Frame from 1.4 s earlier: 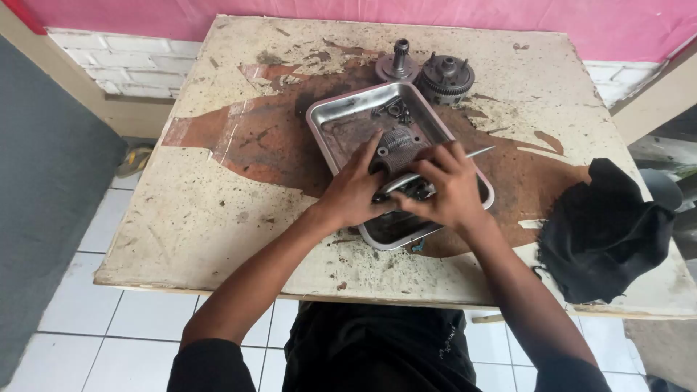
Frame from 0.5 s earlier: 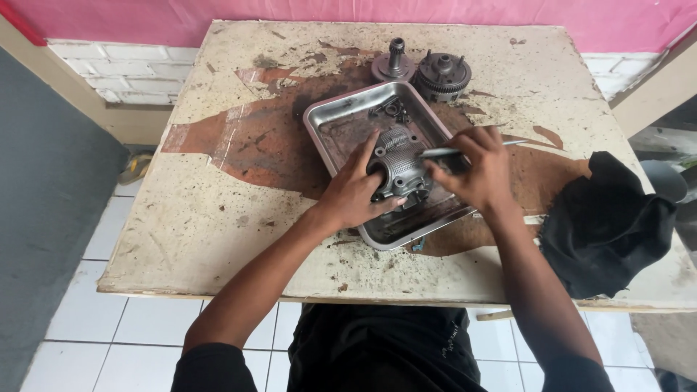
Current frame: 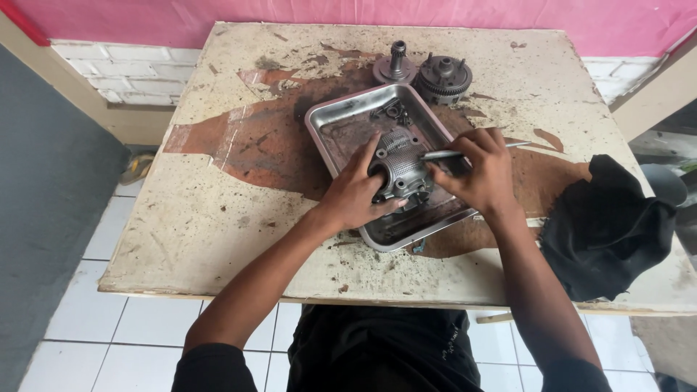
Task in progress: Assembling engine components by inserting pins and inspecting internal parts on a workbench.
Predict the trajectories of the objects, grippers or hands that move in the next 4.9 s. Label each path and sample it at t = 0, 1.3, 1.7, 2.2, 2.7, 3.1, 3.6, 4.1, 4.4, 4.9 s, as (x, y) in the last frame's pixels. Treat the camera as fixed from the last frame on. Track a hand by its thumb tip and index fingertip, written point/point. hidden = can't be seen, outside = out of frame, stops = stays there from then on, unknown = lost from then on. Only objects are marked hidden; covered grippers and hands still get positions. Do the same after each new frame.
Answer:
long silver metal hand tool: (472, 150) (433, 168) (456, 158) (449, 159) (449, 159) (468, 150) (472, 148) (477, 148) (436, 164) (444, 160)
right hand: (427, 166)/(445, 152) (387, 192)/(405, 173) (405, 175)/(423, 159) (402, 180)/(418, 163) (402, 174)/(417, 156) (425, 165)/(441, 149) (428, 163)/(443, 146) (428, 164)/(447, 147) (393, 187)/(410, 165) (398, 180)/(421, 162)

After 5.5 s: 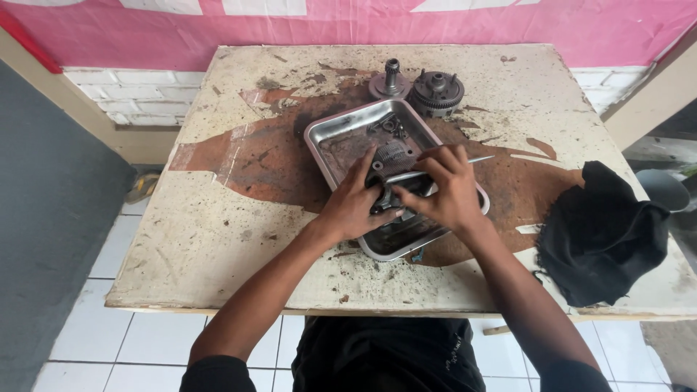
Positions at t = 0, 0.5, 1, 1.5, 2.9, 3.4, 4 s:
long silver metal hand tool: (438, 168) (436, 169) (430, 173) (430, 172) (463, 158) stops
right hand: (395, 187)/(416, 173) (396, 187)/(414, 173) (389, 192)/(407, 176) (390, 193)/(407, 177) (421, 172)/(441, 158) (421, 174)/(441, 160) (415, 176)/(433, 161)

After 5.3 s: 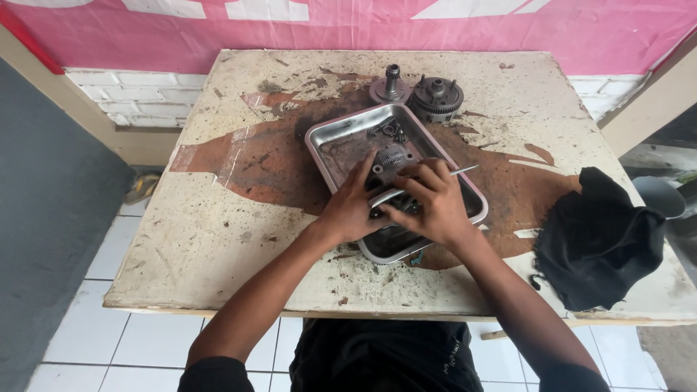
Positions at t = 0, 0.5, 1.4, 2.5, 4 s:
long silver metal hand tool: (421, 183) (453, 168) (463, 162) (463, 162) (441, 171)
left hand: (396, 212)/(383, 166) (399, 216)/(382, 190) stops
right hand: (379, 206)/(395, 188) (408, 182)/(425, 170) (422, 173)/(438, 161) (426, 172)/(439, 160) (418, 178)/(416, 167)

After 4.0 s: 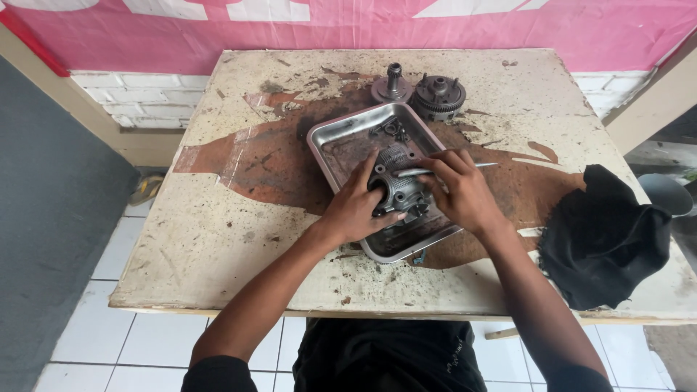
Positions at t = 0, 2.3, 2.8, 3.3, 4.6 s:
long silver metal hand tool: (443, 169) (440, 159) stops
right hand: (419, 176)/(418, 165) (424, 170)/(404, 163) (407, 170)/(413, 154) (404, 175)/(416, 157) (400, 173)/(414, 163)

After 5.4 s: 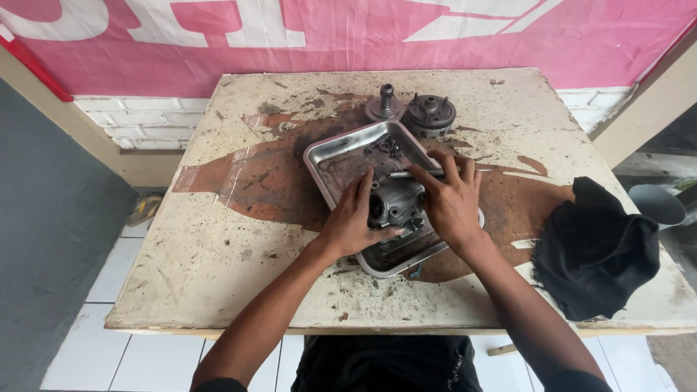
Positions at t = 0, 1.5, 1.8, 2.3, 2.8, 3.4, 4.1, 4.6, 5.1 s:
long silver metal hand tool: (441, 172) (425, 179) (442, 168) (448, 169) (448, 170) (434, 173) stops
right hand: (428, 185)/(412, 171) (389, 197)/(397, 185) (405, 185)/(418, 172) (411, 180)/(422, 170) (413, 180)/(424, 170) (406, 183)/(410, 177) (419, 184)/(407, 170) (414, 192)/(408, 168) (413, 195)/(405, 169)

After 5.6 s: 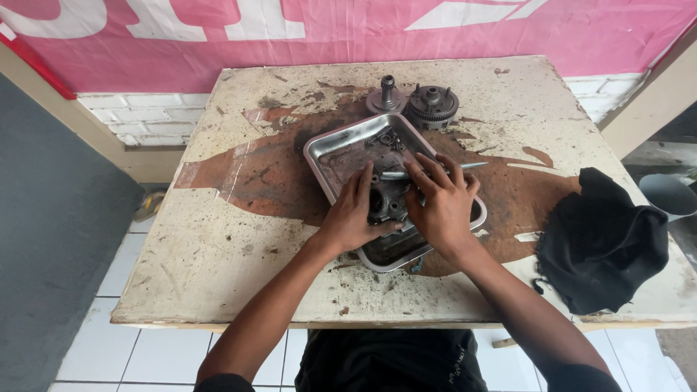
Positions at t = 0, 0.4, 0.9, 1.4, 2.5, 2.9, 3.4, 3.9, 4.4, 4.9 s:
long silver metal hand tool: (435, 171) (435, 172) (437, 170) (436, 171) (419, 182) (441, 168) (440, 168) (439, 166) (452, 164) (467, 158)
right hand: (413, 191)/(405, 164) (409, 189)/(405, 167) (394, 185)/(400, 170) (390, 190)/(400, 178) (373, 204)/(384, 190) (398, 189)/(414, 176) (401, 185)/(414, 175) (400, 180)/(413, 172) (411, 171)/(424, 164) (427, 164)/(441, 159)

